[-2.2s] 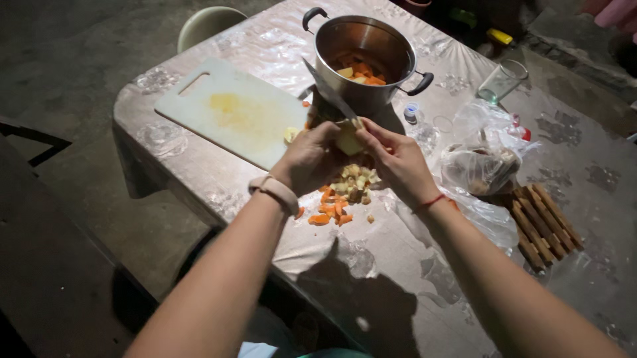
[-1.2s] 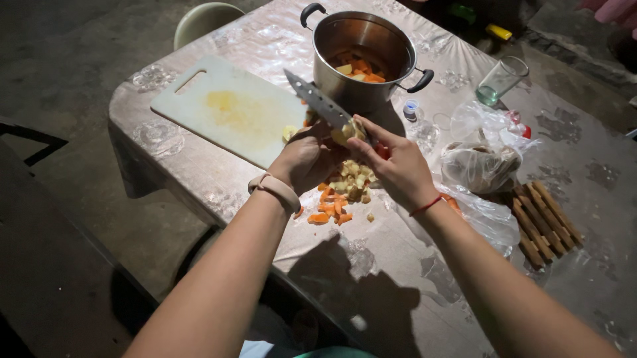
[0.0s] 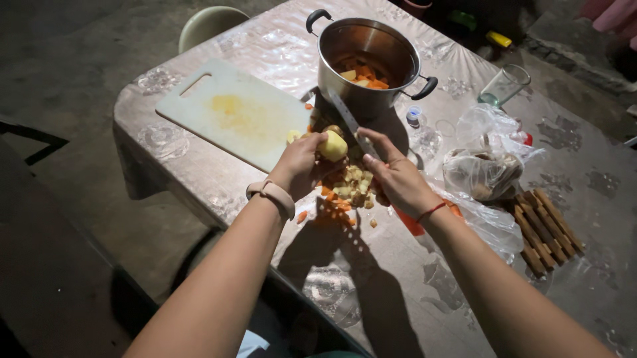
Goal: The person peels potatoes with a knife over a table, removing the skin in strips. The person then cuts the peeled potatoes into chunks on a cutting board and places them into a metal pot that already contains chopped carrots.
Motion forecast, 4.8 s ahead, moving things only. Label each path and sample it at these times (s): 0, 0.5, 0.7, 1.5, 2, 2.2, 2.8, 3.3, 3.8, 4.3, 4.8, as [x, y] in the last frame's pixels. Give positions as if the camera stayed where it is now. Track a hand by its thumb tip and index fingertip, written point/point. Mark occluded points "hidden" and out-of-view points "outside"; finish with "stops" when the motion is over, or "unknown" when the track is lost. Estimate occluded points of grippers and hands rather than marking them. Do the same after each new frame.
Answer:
kitchen knife with orange handle: [358, 134] [358, 137] [352, 132] [273, 126] [286, 133] [288, 142] [268, 129] stops
peeled yellow potato: [332, 146] [320, 142] [309, 139] [242, 113] [244, 113] [255, 118] [253, 122] [252, 119] stops
left hand: [323, 133]/[335, 136] [314, 129]/[326, 137] [305, 128]/[315, 129] [238, 120]/[240, 102] [255, 124]/[248, 103] [257, 128]/[258, 108] [246, 119]/[246, 109] [243, 118]/[246, 114] [246, 120]/[244, 117] [249, 118]/[244, 112] [251, 119]/[246, 116]
right hand: [365, 160]/[359, 135] [365, 156]/[363, 138] [360, 150]/[368, 162] [294, 155]/[292, 138] [297, 156]/[295, 159] [295, 165]/[294, 157] [279, 152]/[294, 161] [278, 156]/[298, 163] [281, 156]/[298, 159] [279, 154]/[294, 157] [275, 153]/[290, 157]

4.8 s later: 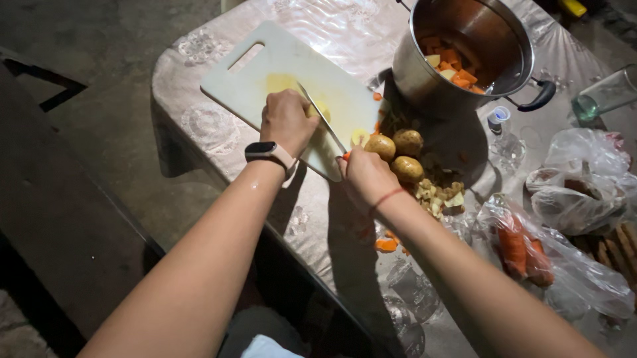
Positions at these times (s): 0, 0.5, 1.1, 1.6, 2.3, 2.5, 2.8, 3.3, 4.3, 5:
kitchen knife with orange handle: [328, 129] [334, 125] [335, 142] [330, 150] [330, 147] [336, 141] [334, 149] [334, 141] [333, 147] [332, 146]
peeled yellow potato: [317, 112] [324, 108] [311, 122] [310, 122] [308, 123] [311, 120] [311, 121] [309, 117] [311, 120] [313, 121]
left hand: [317, 116]/[310, 110] [320, 120]/[319, 97] [311, 130]/[312, 113] [306, 126]/[310, 112] [307, 126]/[310, 111] [309, 128]/[311, 110] [309, 127]/[310, 111] [307, 123]/[304, 103] [307, 120]/[310, 108] [307, 120]/[310, 109]
right hand: [339, 160]/[353, 164] [339, 150]/[348, 168] [335, 173]/[351, 199] [330, 181]/[348, 200] [332, 179]/[352, 200] [339, 177]/[350, 204] [333, 178]/[351, 207] [336, 173]/[353, 194] [336, 176]/[351, 195] [338, 175]/[350, 190]

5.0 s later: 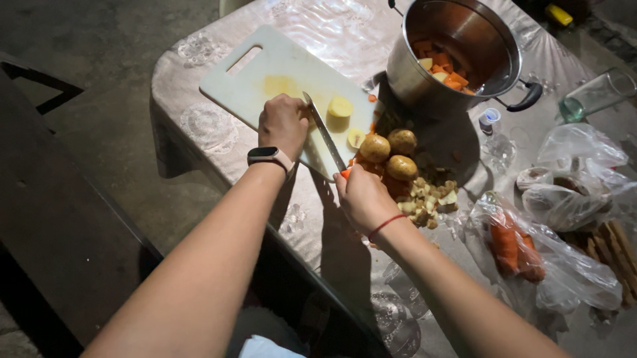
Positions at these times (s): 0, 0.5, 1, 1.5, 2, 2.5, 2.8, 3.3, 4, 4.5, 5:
kitchen knife with orange handle: [328, 142] [324, 123] [315, 166] [335, 133] [315, 132] [314, 132] [314, 131] [312, 130] [357, 140] [352, 151] [358, 128]
peeled yellow potato: [310, 119] [313, 109] [306, 97] [300, 87] [293, 107] [294, 107] [297, 109] [294, 109] [306, 107] [317, 109] [317, 99]
left hand: [304, 118]/[306, 108] [306, 120]/[304, 111] [342, 112]/[361, 98] [296, 72]/[293, 70] [288, 114]/[288, 101] [291, 114]/[293, 105] [293, 110]/[294, 103] [295, 113]/[293, 100] [308, 123]/[314, 82] [311, 116]/[317, 95] [307, 112]/[313, 82]
right hand: [335, 171]/[347, 185] [332, 153]/[345, 158] [326, 186]/[340, 187] [338, 160]/[348, 179] [316, 160]/[334, 183] [319, 164]/[333, 189] [317, 160]/[333, 173] [313, 155]/[324, 161] [362, 160]/[360, 182] [358, 173]/[361, 193] [363, 151]/[362, 178]

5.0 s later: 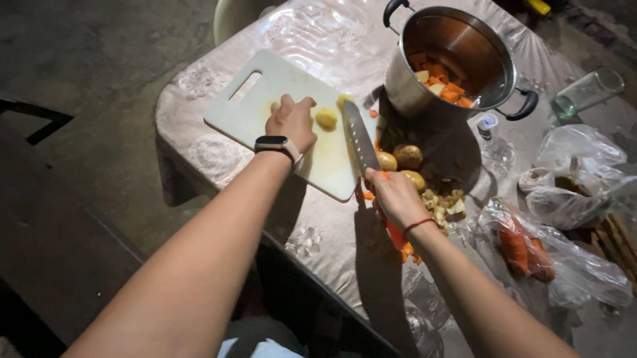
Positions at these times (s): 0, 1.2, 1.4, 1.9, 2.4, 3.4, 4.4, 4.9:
kitchen knife with orange handle: [363, 147] [350, 139] [338, 152] [338, 149] [452, 102] [476, 88] [498, 205] [470, 185]
peeled yellow potato: [320, 120] [323, 104] [321, 111] [322, 101] [443, 52] [431, 82] stops
brown-skinned potato: [413, 181] [413, 181] [413, 181] [413, 181] [413, 181] [413, 181] [429, 178] [462, 182]
left hand: [310, 133]/[313, 104] [319, 143]/[320, 72] [313, 141]/[322, 97] [323, 123]/[320, 97] [446, 71]/[433, 53] [431, 47]/[432, 17] [411, 179]/[426, 167] [460, 206]/[458, 173]
right hand: [370, 170]/[371, 196] [351, 154]/[359, 178] [336, 167]/[342, 189] [339, 162]/[341, 184] [448, 112]/[446, 140] [455, 132]/[464, 145] [494, 207]/[505, 192] [485, 233]/[491, 189]

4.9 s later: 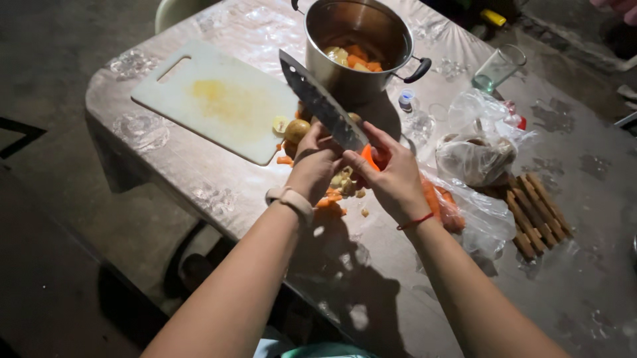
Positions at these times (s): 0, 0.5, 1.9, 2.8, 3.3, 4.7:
kitchen knife with orange handle: [336, 120] [319, 142] [320, 122] [328, 112] [320, 112] [333, 108]
left hand: [344, 146]/[342, 120] [332, 139]/[339, 128] [328, 144]/[333, 132] [327, 145]/[331, 125] [317, 138]/[333, 127] [329, 134]/[338, 120]
right hand: [349, 157]/[362, 126] [336, 173]/[348, 122] [336, 149]/[345, 120] [344, 143]/[343, 127] [341, 144]/[351, 127] [354, 142]/[346, 136]

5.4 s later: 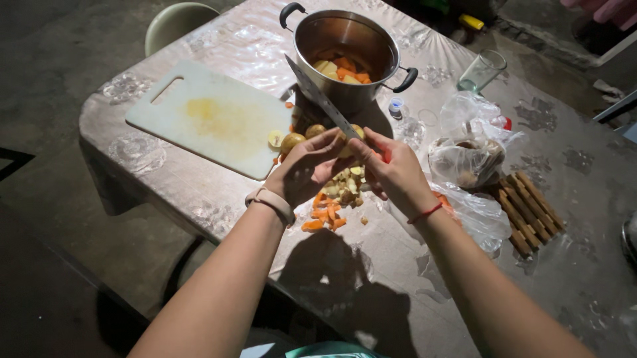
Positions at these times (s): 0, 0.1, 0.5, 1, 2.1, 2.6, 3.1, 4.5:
kitchen knife with orange handle: [332, 111] [333, 119] [337, 113] [326, 129] [342, 126] [333, 133] [330, 128] [334, 115]
brown-skinned potato: [349, 139] [350, 140] [344, 145] [347, 141] [334, 144] [337, 130] [349, 131] [353, 140]
left hand: [336, 141]/[353, 131] [333, 145]/[353, 134] [334, 141]/[350, 130] [338, 154]/[345, 143] [326, 146]/[329, 130] [330, 140]/[338, 130] [331, 143]/[338, 143] [332, 134]/[346, 134]
right hand: [355, 144]/[352, 137] [353, 148]/[358, 131] [361, 146]/[354, 132] [342, 153]/[361, 128] [362, 155]/[357, 146] [350, 167]/[353, 129] [340, 151]/[368, 118] [349, 143]/[369, 120]

